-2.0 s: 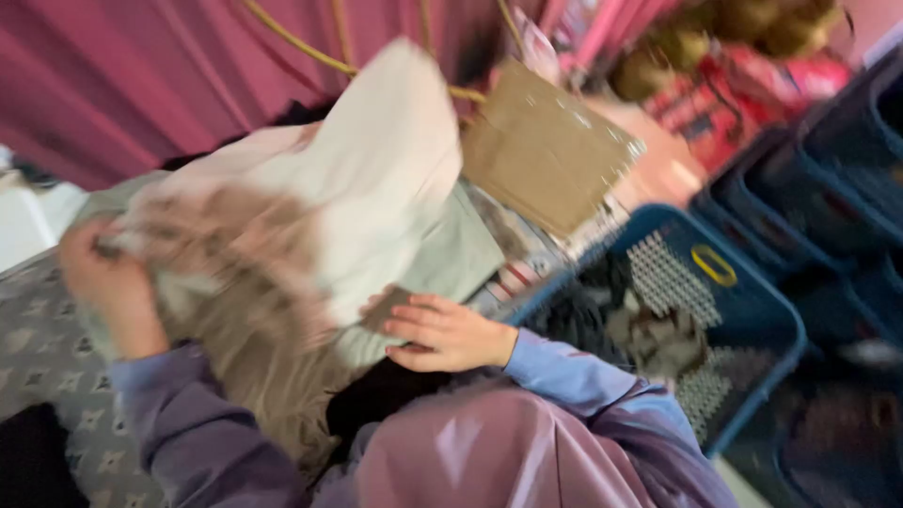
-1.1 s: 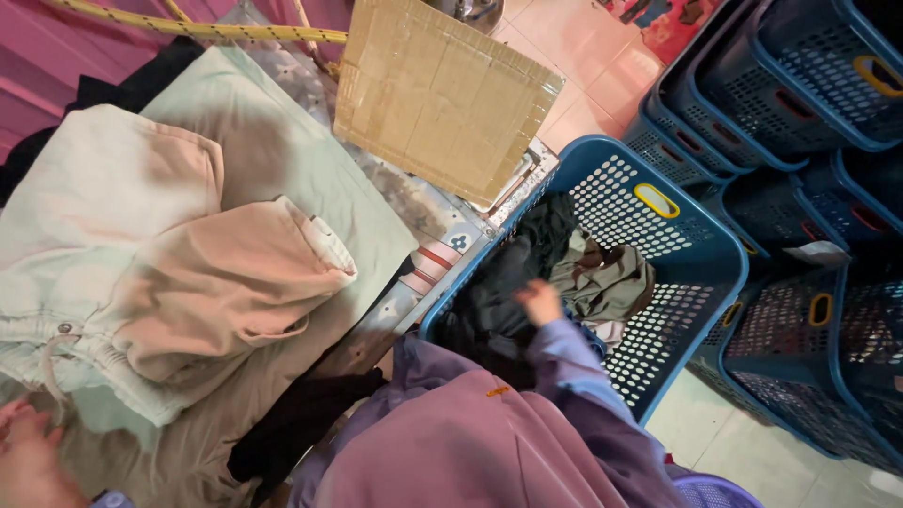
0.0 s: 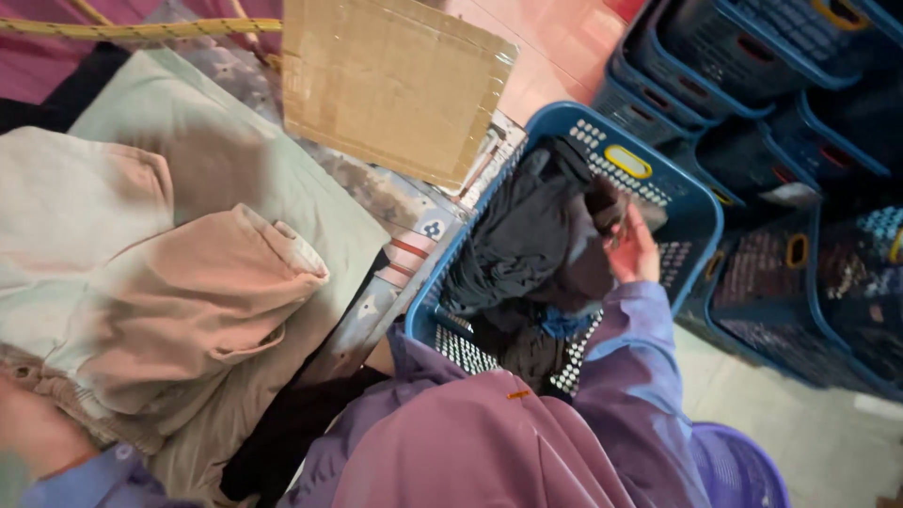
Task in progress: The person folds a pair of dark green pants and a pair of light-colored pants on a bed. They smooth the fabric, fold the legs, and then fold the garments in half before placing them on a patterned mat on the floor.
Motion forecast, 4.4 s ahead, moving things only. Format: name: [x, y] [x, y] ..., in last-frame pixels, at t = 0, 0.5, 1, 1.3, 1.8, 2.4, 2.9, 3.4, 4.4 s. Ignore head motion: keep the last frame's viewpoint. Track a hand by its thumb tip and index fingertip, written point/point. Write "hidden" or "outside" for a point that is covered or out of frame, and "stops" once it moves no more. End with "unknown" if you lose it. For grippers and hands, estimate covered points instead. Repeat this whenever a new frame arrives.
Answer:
olive green shorts: [600, 233] hidden [391, 225] [387, 212] [384, 213] [394, 194] [357, 243] [205, 310] [134, 356]
dark brown garment: [515, 343] [515, 343] [533, 343] [538, 324] [609, 250] [601, 205] [576, 238] hidden hidden
right hand: [643, 221]/[632, 204] [653, 230]/[599, 204] [555, 311]/[565, 298] [575, 295]/[582, 283] [718, 195]/[722, 184] [689, 159]/[699, 147] [479, 246]/[479, 212] [289, 136]/[275, 102] [260, 180]/[268, 160]

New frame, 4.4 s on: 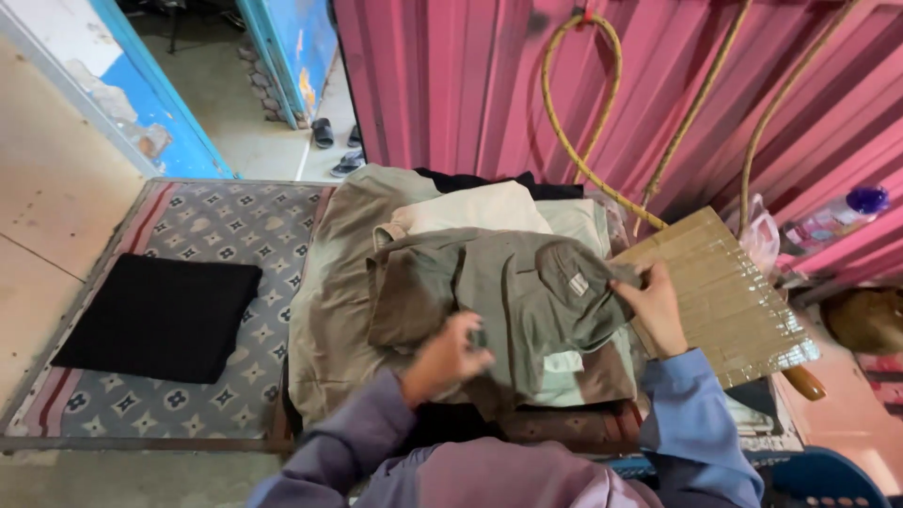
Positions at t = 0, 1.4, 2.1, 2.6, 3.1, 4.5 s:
olive green shorts: [501, 303] [412, 214] [527, 191] [511, 194] [495, 215] [617, 219]
left hand: [488, 357]/[475, 323] [395, 49]/[387, 20] [342, 102]/[326, 78] [387, 90]/[385, 60] [558, 113]/[542, 39] [488, 312]/[494, 299]
right hand: [611, 284]/[627, 279] [499, 308]/[511, 290] [664, 99]/[673, 78] [689, 69]/[690, 84] [561, 86]/[547, 77] [758, 53]/[764, 85]

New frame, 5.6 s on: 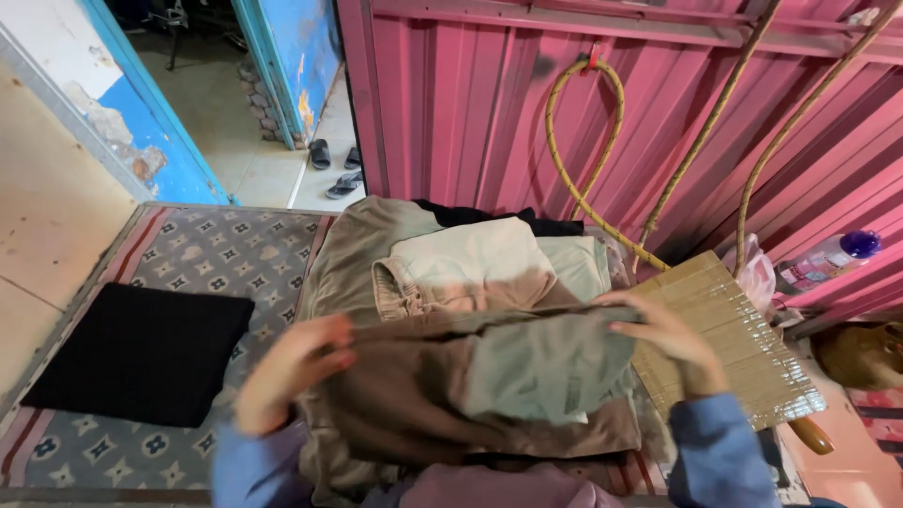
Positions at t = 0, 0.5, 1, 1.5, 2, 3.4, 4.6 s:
olive green shorts: [480, 378] [469, 382] [477, 295] [470, 317] [466, 304] [470, 310] [532, 276]
left hand: [355, 361]/[338, 350] [316, 319]/[306, 324] [317, 362]/[329, 347] [370, 274]/[360, 267] [367, 245]/[361, 246] [423, 290]/[412, 262] [515, 309]/[512, 264]
right hand: [611, 329]/[597, 299] [662, 332]/[647, 311] [643, 369]/[627, 343] [588, 306]/[587, 288] [562, 267]/[557, 270] [510, 309]/[521, 279] [536, 312]/[548, 277]

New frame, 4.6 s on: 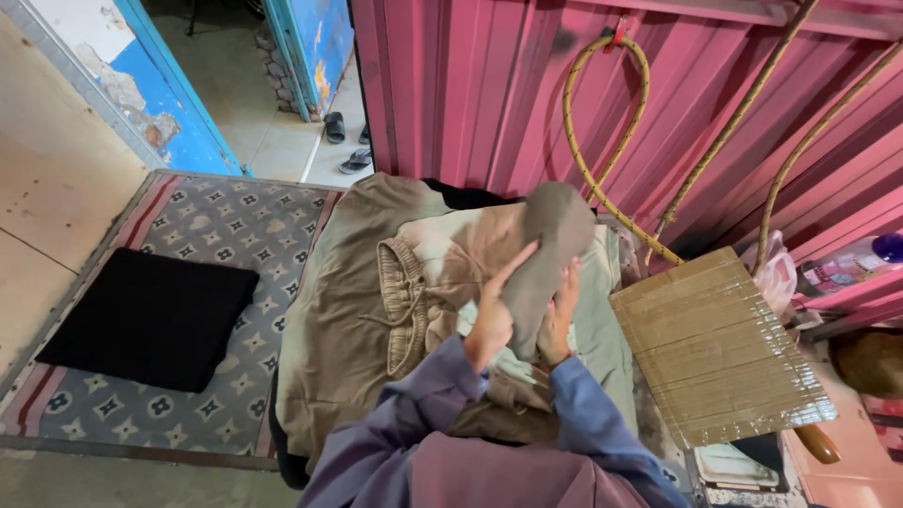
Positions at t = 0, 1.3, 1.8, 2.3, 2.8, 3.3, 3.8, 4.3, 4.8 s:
olive green shorts: [543, 261] [456, 334] [448, 341] [438, 339] [448, 330] [430, 325] stops
folded black garment: [152, 317] [152, 317] [152, 317] [152, 317] [152, 317] [166, 331] [173, 343] [187, 344] [198, 359]
left hand: [523, 294]/[524, 248] [375, 333]/[387, 323] [291, 450]/[296, 441] [358, 336]/[363, 336] [394, 313]/[386, 306] [159, 376]/[136, 401] [168, 389]/[162, 398] [104, 370]/[93, 370] [139, 424]/[108, 419]
right hand: [545, 298]/[560, 263] [517, 333]/[515, 321] [500, 345]/[524, 312] [406, 386]/[386, 342] [410, 389]/[392, 346] [313, 374]/[308, 355] [207, 345]/[206, 336] [229, 333]/[225, 306] [252, 304]/[243, 298]

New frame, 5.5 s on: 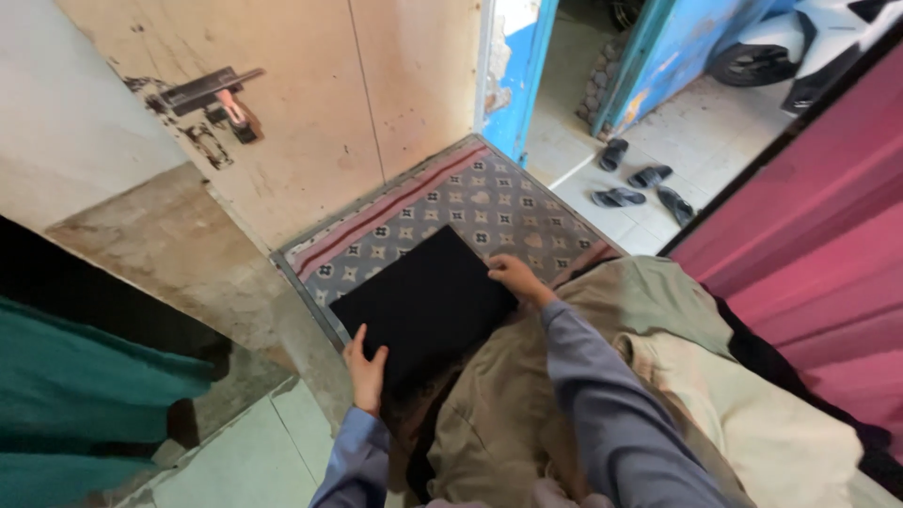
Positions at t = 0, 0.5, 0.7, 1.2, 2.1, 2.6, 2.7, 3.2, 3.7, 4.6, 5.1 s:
olive green shorts: [655, 446] [655, 446] [667, 447] [659, 450] [660, 456] [651, 458] [648, 455] [639, 462] [652, 459] [635, 456] [545, 353]
folded black garment: [423, 308] [441, 293] stops
left hand: [384, 345]/[363, 324] [438, 335]/[428, 321] [579, 362]/[574, 347] [598, 374]/[599, 380] [582, 436]/[620, 433] [561, 428]/[592, 419] [576, 386]/[584, 374] [629, 391]/[624, 365] [631, 415]/[656, 389] [583, 389]/[562, 375] [469, 344]/[488, 341]
right hand: [491, 275]/[490, 264] [743, 433]/[752, 414] outside/[769, 503] [719, 504]/[715, 492] outside/[645, 483] outside/[627, 504] outside/[656, 498] [718, 467]/[731, 467] [703, 488]/[711, 464] [708, 503]/[708, 477] [618, 363]/[617, 320]

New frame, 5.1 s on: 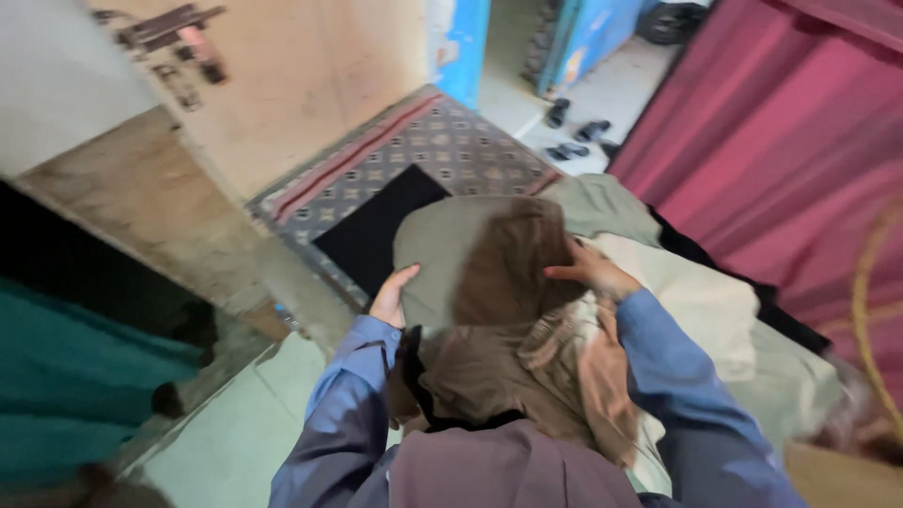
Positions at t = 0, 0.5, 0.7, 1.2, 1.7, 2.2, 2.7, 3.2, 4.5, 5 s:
olive green shorts: [483, 261] [402, 224] [452, 236] [624, 283] [586, 373] [603, 382] [583, 371] [582, 370] [595, 375] [577, 362]
left hand: [417, 267]/[435, 266] [347, 252]/[365, 244] [387, 256]/[404, 248] [497, 243]/[526, 234] [509, 295]/[489, 255] [563, 289]/[589, 285] [576, 291]/[595, 265] [573, 266]/[582, 264] [570, 316]/[580, 317] [545, 267]/[566, 261]
right hand: [549, 266]/[548, 231] [462, 201]/[445, 185] [514, 223]/[499, 202] [707, 322]/[705, 299] [678, 475]/[658, 433] [668, 400]/[679, 377] [653, 392]/[655, 381] [656, 407]/[668, 368] [675, 424]/[686, 411] [584, 361]/[590, 328]

